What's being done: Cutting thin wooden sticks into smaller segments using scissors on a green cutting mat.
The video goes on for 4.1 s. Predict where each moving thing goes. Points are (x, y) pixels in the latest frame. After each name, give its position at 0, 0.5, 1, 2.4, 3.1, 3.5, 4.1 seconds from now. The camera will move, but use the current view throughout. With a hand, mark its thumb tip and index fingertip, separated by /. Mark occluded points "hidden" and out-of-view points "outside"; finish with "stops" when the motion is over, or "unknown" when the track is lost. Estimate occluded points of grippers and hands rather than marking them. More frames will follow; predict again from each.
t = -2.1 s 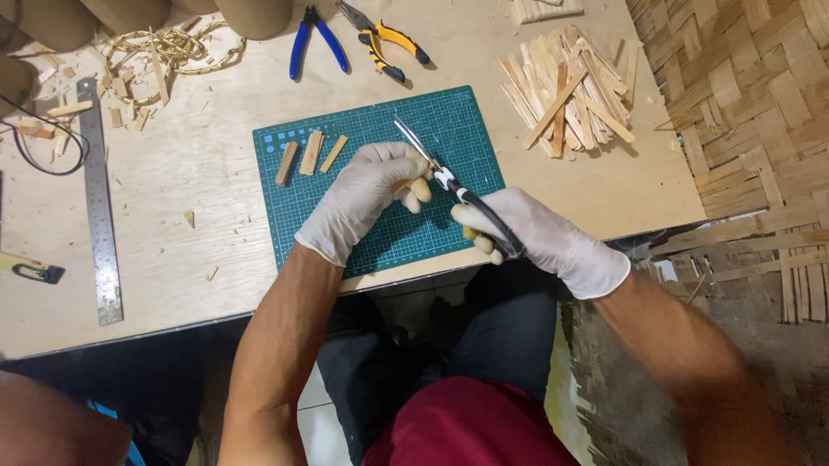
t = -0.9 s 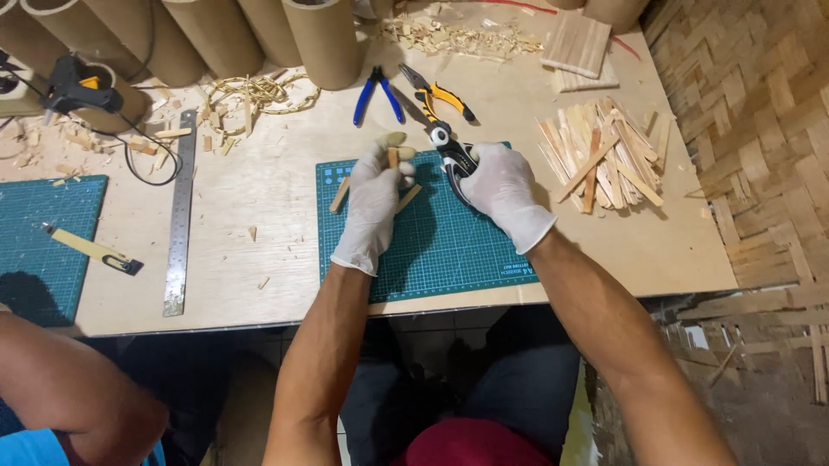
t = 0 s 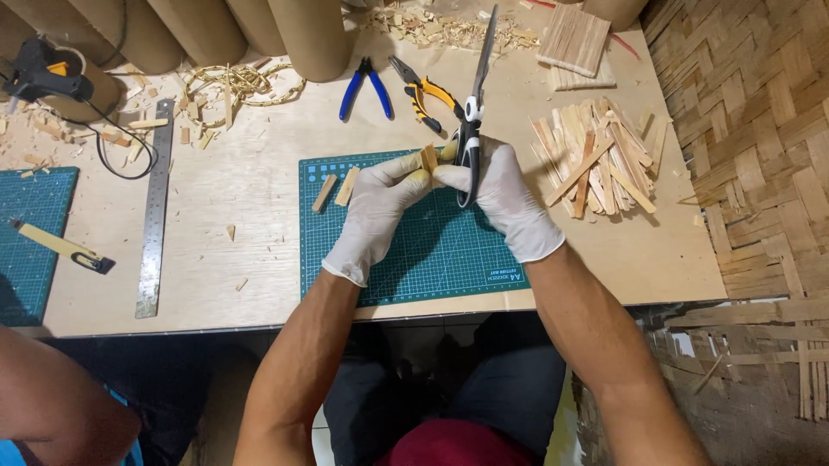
black and white scissors: (471, 116) (469, 123) (474, 129) (478, 133) (473, 133) (473, 164) (465, 218)
short wooden stick pieces: (429, 159) (433, 165) (426, 163) (446, 180) (443, 176) (407, 154) (405, 162)
left hand: (441, 174)/(441, 151) (443, 182)/(438, 165) (443, 176)/(436, 162) (447, 191)/(444, 186) (445, 184)/(439, 189) (425, 165)/(422, 159) (421, 166)/(417, 163)
right hand: (425, 170)/(440, 151) (429, 177)/(445, 154) (434, 174)/(448, 150) (440, 191)/(451, 163) (441, 181)/(456, 158) (490, 210)/(506, 201) (425, 180)/(427, 166)

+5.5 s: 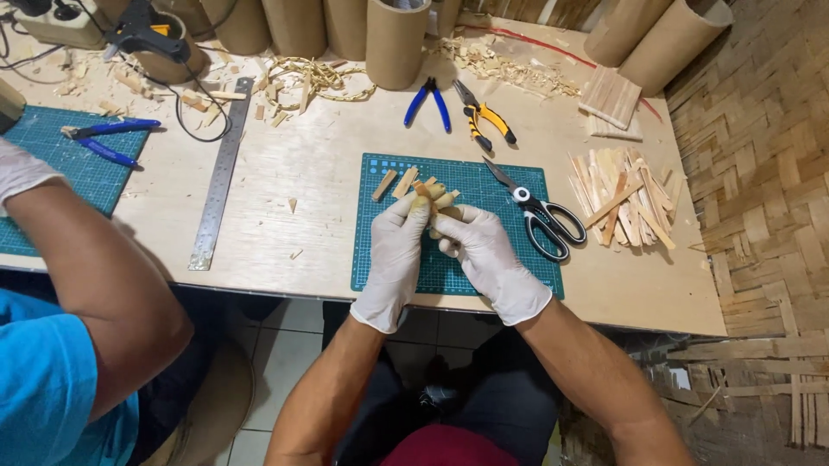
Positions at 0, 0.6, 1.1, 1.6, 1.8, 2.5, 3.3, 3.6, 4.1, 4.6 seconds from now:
blue-handled cutters: (429, 101) (429, 101) (424, 87) (478, 239) (487, 259) (536, 289) (549, 341) stops
short wooden stick pieces: (431, 193) (402, 199) (404, 203) (446, 231) (467, 253) (514, 276) (502, 325) (503, 328) (507, 330) (509, 332)
left hand: (429, 193)/(441, 187) (401, 204)/(416, 204) (403, 206)/(416, 205) (451, 222)/(463, 243) (473, 259)/(482, 272) (514, 286)/(524, 293) (498, 333)/(512, 339) (498, 336)/(513, 341) stops
right hand: (428, 222)/(436, 219) (410, 127)/(451, 120) (407, 105)/(433, 105) (532, 238)/(470, 244) (524, 261)/(487, 264) (524, 306)/(517, 306) (527, 359)/(525, 328) (526, 360)/(525, 330) (525, 358)/(525, 333) (531, 358)/(529, 338)

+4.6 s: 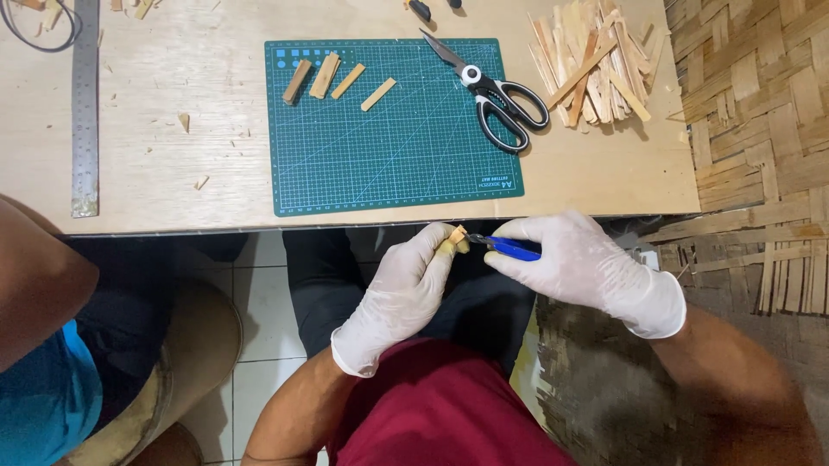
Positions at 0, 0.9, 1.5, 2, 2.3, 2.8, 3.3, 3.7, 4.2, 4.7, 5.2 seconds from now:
blue-handled cutters: (505, 246) (503, 244) (526, 219) (515, 231) (510, 246) (512, 246) (509, 249) (507, 249) (511, 143) (507, 46) (439, 9)
short wooden stick pieces: (457, 236) (455, 232) (458, 228) (461, 231) (462, 233) (465, 235) (467, 238) (466, 236) (472, 123) (439, 29) (401, 25)
left hand: (449, 247)/(467, 247) (448, 244)/(461, 250) (448, 241)/(469, 247) (453, 239)/(471, 246) (454, 240)/(473, 244) (455, 245)/(475, 243) (457, 251)/(475, 249) (457, 249)/(472, 251) (458, 133)/(477, 149) (435, 45)/(456, 49) (405, 40)/(414, 30)
right hand: (486, 260)/(484, 239) (492, 252)/(504, 253) (490, 242)/(487, 222) (484, 245)/(486, 221) (494, 260)/(492, 231) (492, 259)/(492, 231) (488, 260)/(487, 235) (490, 263)/(496, 259) (498, 156)/(514, 158) (480, 70)/(494, 70) (404, 28)/(406, 5)

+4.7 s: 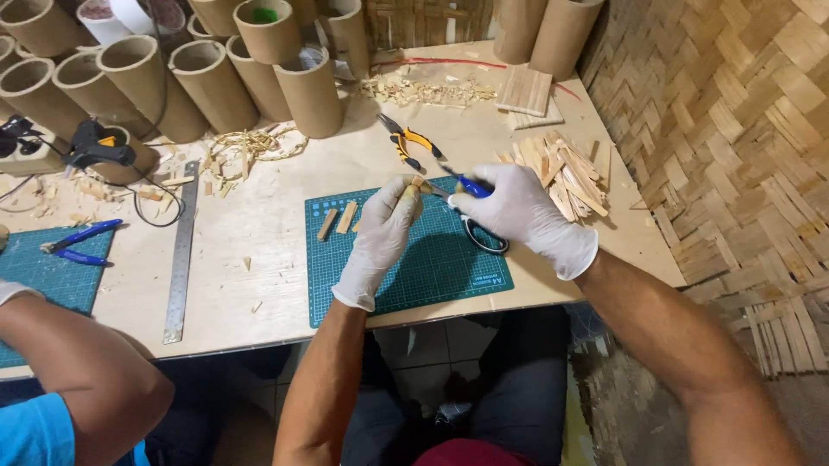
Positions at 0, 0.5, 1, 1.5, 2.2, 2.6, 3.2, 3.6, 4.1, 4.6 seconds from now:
black and white scissors: (474, 225) (474, 225) (474, 225) (474, 225) (474, 225) (474, 225) (474, 225) (468, 190) (464, 178) (585, 79)
blue-handled cutters: (468, 184) (417, 166) (429, 176) (424, 183) (422, 175) (404, 218) (415, 221) stops
short wooden stick pieces: (416, 183) (394, 180) (409, 193) (402, 190) (367, 213) (369, 212) (362, 211) (360, 207) (362, 208) hidden
left hand: (415, 192)/(430, 192) (398, 188)/(404, 180) (416, 202)/(419, 194) (406, 201)/(404, 187) (361, 220)/(353, 205) (369, 224)/(361, 217) (361, 217)/(354, 221) (359, 214)/(353, 218) (355, 211)/(351, 215) (368, 203)/(368, 199)
right hand: (449, 203)/(461, 200) (395, 183)/(394, 170) (409, 190)/(406, 182) (404, 190)/(404, 176) (413, 188)/(417, 168) (401, 234)/(409, 206) (464, 217)/(484, 204) (473, 236)/(485, 201) (482, 209)/(482, 187) (572, 126)/(597, 92)

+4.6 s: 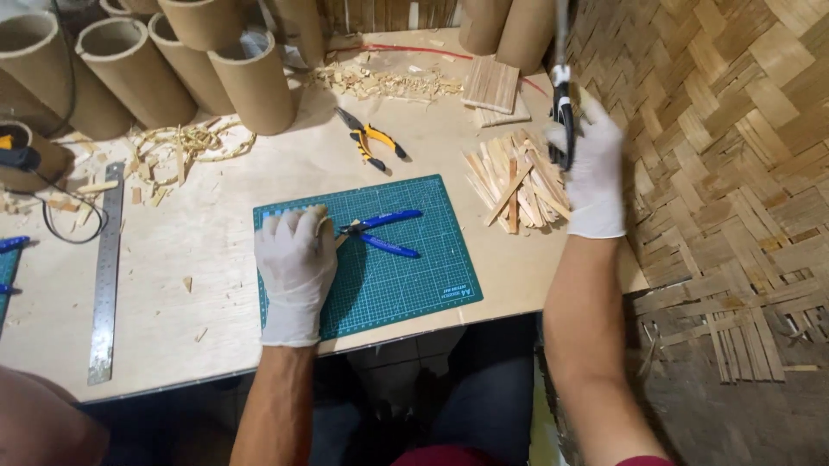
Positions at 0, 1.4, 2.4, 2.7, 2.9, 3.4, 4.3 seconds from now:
black and white scissors: (561, 88) (555, 101) (532, 115) (516, 120) (518, 120) (518, 124) (488, 140)
short flat wooden stick segment: (343, 238) (343, 238) (343, 238) (343, 238) (343, 238) (336, 226) (323, 204)
long flat wooden stick: hidden (488, 165) (481, 174) (472, 183) (473, 183) (473, 187) (461, 205)
left hand: (323, 214)/(322, 210) (478, 195)/(478, 188) (317, 223)/(319, 224) (273, 230)/(276, 243) (273, 228)/(277, 246) (346, 236)/(330, 239) (324, 217)/(326, 215)
right hand: (542, 129)/(567, 92) (509, 141)/(524, 119) (503, 137)/(515, 116) (487, 144)/(500, 118) (489, 145)/(499, 119) (486, 147)/(501, 135) (470, 166)/(474, 135)

